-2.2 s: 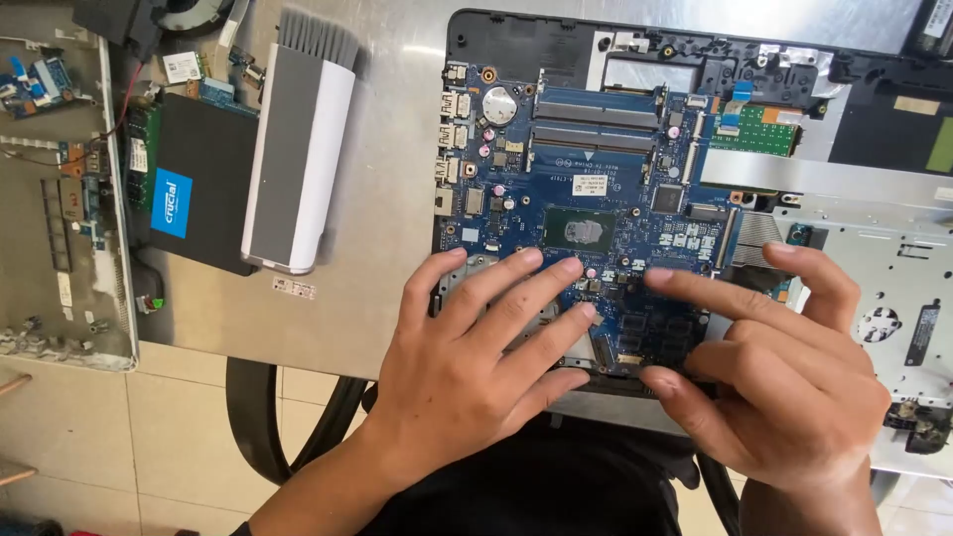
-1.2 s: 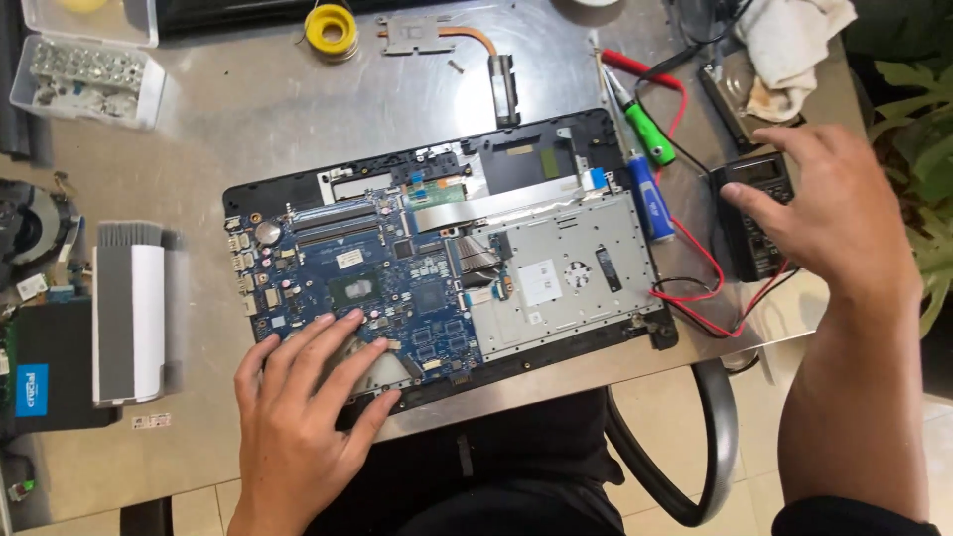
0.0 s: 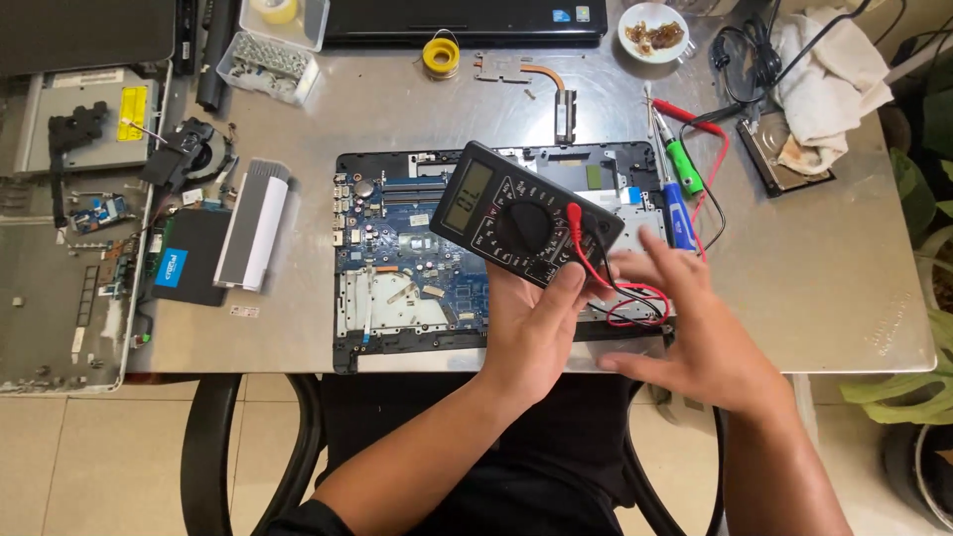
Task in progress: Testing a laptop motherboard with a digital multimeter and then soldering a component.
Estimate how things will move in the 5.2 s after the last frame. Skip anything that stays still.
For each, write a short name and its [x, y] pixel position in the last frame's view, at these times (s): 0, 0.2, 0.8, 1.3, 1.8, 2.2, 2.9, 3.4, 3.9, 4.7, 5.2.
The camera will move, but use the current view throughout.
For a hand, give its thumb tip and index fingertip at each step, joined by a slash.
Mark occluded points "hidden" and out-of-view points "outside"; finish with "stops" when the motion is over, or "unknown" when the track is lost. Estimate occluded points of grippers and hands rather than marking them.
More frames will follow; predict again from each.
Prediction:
black digital multimeter: [524, 220] [476, 203] [206, 184] [233, 255] [267, 244] [255, 263] [274, 307] [240, 360] [273, 402] [323, 403] [354, 399]
laptop chassis with blue motherboard: [499, 261] [499, 261] [499, 261] [499, 261] [499, 261] [512, 254] [542, 260] [522, 222] [470, 245] [465, 250] [440, 262]
red multimeter probe: [673, 110] [673, 110] [757, 189] [748, 254] [738, 325] [730, 389] [689, 370] [691, 227] [585, 158] hidden hidden
black multimeter probe: [715, 115] [715, 115] [750, 152] [747, 226] [743, 307] [740, 378] [687, 359] hidden hidden hidden hidden
left hand: [577, 270]/[541, 218] [534, 244]/[497, 200] [255, 252]/[242, 203] [241, 295]/[253, 271] [271, 273]/[283, 259] [256, 288]/[269, 264] [273, 337]/[286, 309] [262, 397]/[230, 344] [297, 429]/[274, 384] [352, 437]/[328, 386] [318, 434]/[290, 372]
right hand: [605, 364]/[642, 229] [619, 296]/[608, 265] [789, 131]/[768, 128] [790, 197]/[772, 204] [673, 312]/[675, 305] [723, 335]/[730, 326] [730, 311]/[710, 327] [690, 125]/[686, 146] [536, 101]/[541, 100] [514, 122]/[516, 97] [608, 182]/[579, 164]

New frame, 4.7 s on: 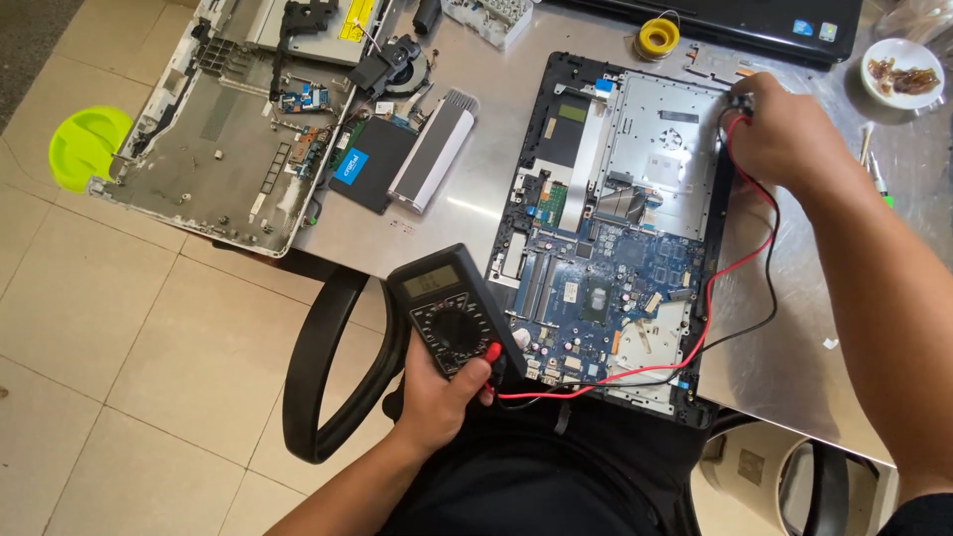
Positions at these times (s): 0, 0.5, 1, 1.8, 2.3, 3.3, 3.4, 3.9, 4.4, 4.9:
black digital multimeter: [454, 320] [492, 327] [443, 243] [463, 236] stops
red multimeter probe: hidden hidden hidden [733, 420] [614, 448] [706, 338] [694, 330] [627, 296] [613, 306] [612, 308]
black multimeter probe: hidden hidden hidden [760, 440] [591, 426] [552, 380] [553, 398] [557, 370] [561, 370] [554, 380]
left hand: [488, 359]/[466, 306] [471, 343]/[450, 280] [422, 258]/[399, 199] [430, 248]/[426, 215] [560, 397]/[569, 388] [562, 368]/[570, 371] [572, 380]/[560, 382] [576, 356]/[562, 367] stops
right hand: [732, 116]/[739, 92] [849, 210]/[804, 182] [913, 401]/[891, 414] [795, 428]/[767, 421] [600, 427]/[587, 426] [690, 334]/[723, 330] [692, 333]/[722, 299] [636, 285]/[650, 266] [618, 298]/[630, 284] [618, 297]/[629, 281]

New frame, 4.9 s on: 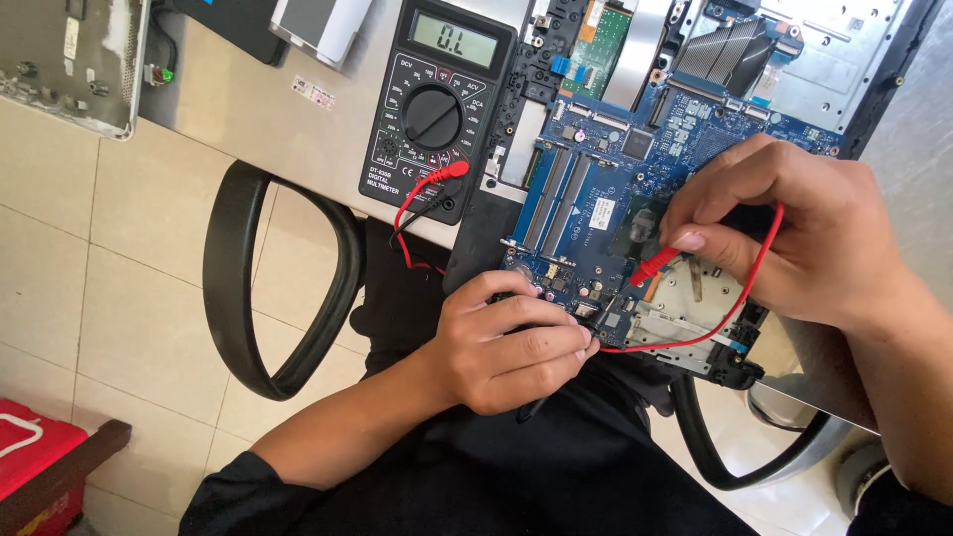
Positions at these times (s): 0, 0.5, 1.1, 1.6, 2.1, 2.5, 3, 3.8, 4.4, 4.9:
red multimeter probe: [666, 256] [665, 257] [666, 258] [674, 256] [669, 257] [672, 257] [672, 260] [664, 276] stops
left hand: [601, 340]/[576, 360] [595, 340]/[576, 362] [596, 339]/[579, 360] [598, 337]/[573, 359] [588, 339]/[570, 361] [588, 341]/[576, 359] [588, 341]/[577, 360] [581, 344]/[585, 355] [594, 341]/[578, 357] [592, 339]/[576, 357]
right hand: [678, 240]/[703, 216] [681, 241]/[703, 220] [681, 246]/[704, 225] [685, 256]/[715, 220] [683, 243]/[728, 222] [687, 242]/[730, 222] [693, 254]/[725, 232] [685, 276]/[711, 257] [690, 270]/[727, 247] [693, 267]/[727, 248]

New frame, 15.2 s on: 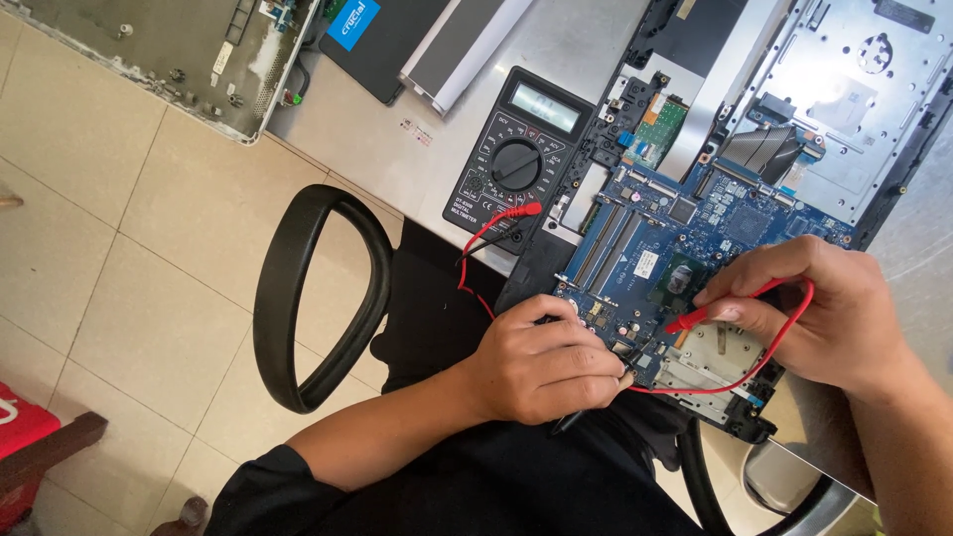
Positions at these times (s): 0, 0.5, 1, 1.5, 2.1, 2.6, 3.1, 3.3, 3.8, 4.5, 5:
red multimeter probe: [700, 314] [700, 314] [701, 313] [700, 314] [700, 314] [700, 314] [700, 314] [700, 314] [703, 315] [775, 444] [651, 428]
black multimeter probe: [593, 395] [593, 395] [593, 395] [593, 395] [593, 396] [593, 396] [593, 396] [593, 396] [596, 397] [589, 376] [609, 355]
left hand: [633, 373]/[620, 380] [635, 373]/[617, 382] [634, 373]/[617, 382] [633, 373]/[617, 380] [633, 374]/[619, 381] [631, 373]/[622, 380] [631, 374]/[620, 382] [633, 373]/[620, 380] [632, 373]/[621, 380] [643, 377]/[635, 366] [653, 374]/[629, 352]
right hand: [718, 315]/[744, 289] [721, 314]/[744, 289] [718, 312]/[742, 288] [719, 314]/[744, 287] [719, 314]/[744, 290] [718, 313]/[744, 291] [718, 312]/[743, 291] [718, 314]/[743, 293] [711, 322]/[736, 291] [771, 450]/[813, 459] [643, 401]/[657, 436]

